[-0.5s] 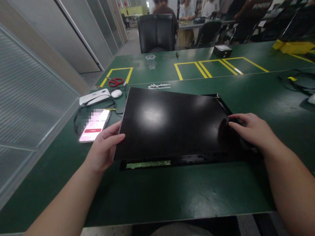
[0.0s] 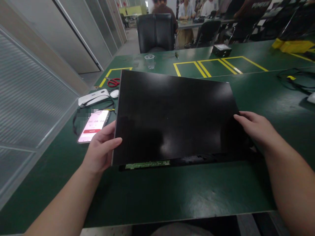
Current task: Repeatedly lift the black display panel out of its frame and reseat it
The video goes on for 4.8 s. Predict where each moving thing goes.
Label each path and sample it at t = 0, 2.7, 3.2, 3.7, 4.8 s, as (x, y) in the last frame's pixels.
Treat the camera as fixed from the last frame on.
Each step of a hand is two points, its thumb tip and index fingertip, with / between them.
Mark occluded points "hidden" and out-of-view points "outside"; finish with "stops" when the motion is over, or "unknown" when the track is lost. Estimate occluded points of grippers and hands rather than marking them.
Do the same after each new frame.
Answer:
black display panel: (178, 118) hidden (243, 96) (201, 114) (162, 115)
left hand: (125, 137)/(126, 119) (140, 142)/(144, 133) (137, 136)/(136, 119) (119, 125)/(125, 116) (94, 125)/(101, 108)

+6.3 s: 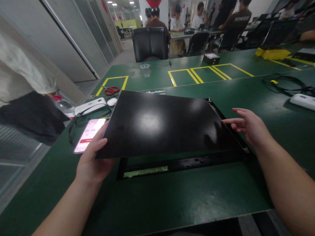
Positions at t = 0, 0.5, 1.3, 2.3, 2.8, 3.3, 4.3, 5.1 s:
black display panel: (166, 125) (168, 125) (171, 125) (173, 124) (173, 125) (174, 127) stops
left hand: (111, 136)/(113, 121) (114, 137)/(114, 123) (119, 137)/(118, 124) (123, 137)/(125, 123) (124, 141)/(125, 126) (125, 142)/(125, 130) (127, 142)/(127, 131) (129, 143)/(127, 131)
right hand: (233, 112)/(232, 110) (232, 114)/(233, 111) (233, 114)/(233, 111) (231, 114)/(232, 112) (228, 116)/(229, 115) (225, 119)/(226, 116) stops

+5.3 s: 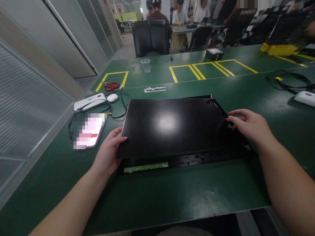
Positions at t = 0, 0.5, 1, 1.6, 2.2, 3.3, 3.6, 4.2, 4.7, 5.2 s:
left hand: (129, 139)/(126, 128) (130, 138)/(127, 128) (131, 139)/(127, 128) (131, 139)/(127, 128) (132, 138)/(126, 128) (132, 135)/(128, 126) (133, 137)/(129, 131) (133, 140)/(132, 132) stops

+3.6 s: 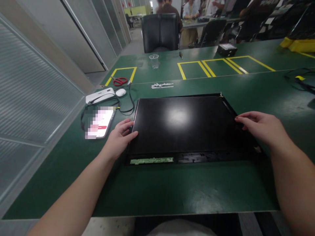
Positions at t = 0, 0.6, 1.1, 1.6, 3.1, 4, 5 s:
left hand: (140, 131)/(136, 125) (140, 134)/(138, 127) (139, 134)/(138, 127) (140, 135)/(139, 128) (144, 152)/(155, 148) (143, 149)/(154, 145) (134, 130)/(130, 123)

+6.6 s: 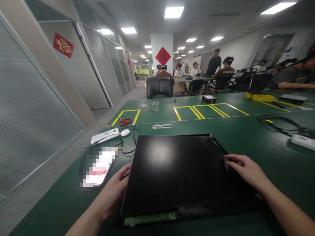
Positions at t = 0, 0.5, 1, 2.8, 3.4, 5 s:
black display panel: (179, 168) (180, 169) (181, 167) (264, 144) (255, 141) (251, 140)
left hand: (142, 176)/(139, 161) (133, 166)/(138, 156) (135, 176)/(137, 153) (144, 189)/(147, 171) stops
right hand: (228, 160)/(225, 158) (227, 161)/(224, 158) (227, 157)/(226, 155) (276, 155)/(282, 152) (263, 155)/(269, 152) (257, 155)/(263, 150)

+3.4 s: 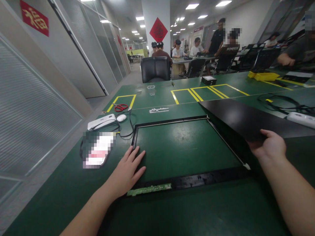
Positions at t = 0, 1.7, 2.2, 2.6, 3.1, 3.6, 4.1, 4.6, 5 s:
black display panel: (251, 119) (247, 119) (221, 124) (202, 128) (181, 138) (166, 140) (168, 141) (171, 143) (174, 143)
left hand: (144, 166)/(145, 151) (144, 166)/(145, 151) (134, 151)/(132, 139) (120, 143)/(132, 141) (120, 150)/(123, 139) (114, 148)/(118, 132) (119, 152)/(122, 133) (125, 153)/(127, 135) (132, 159)/(132, 135)

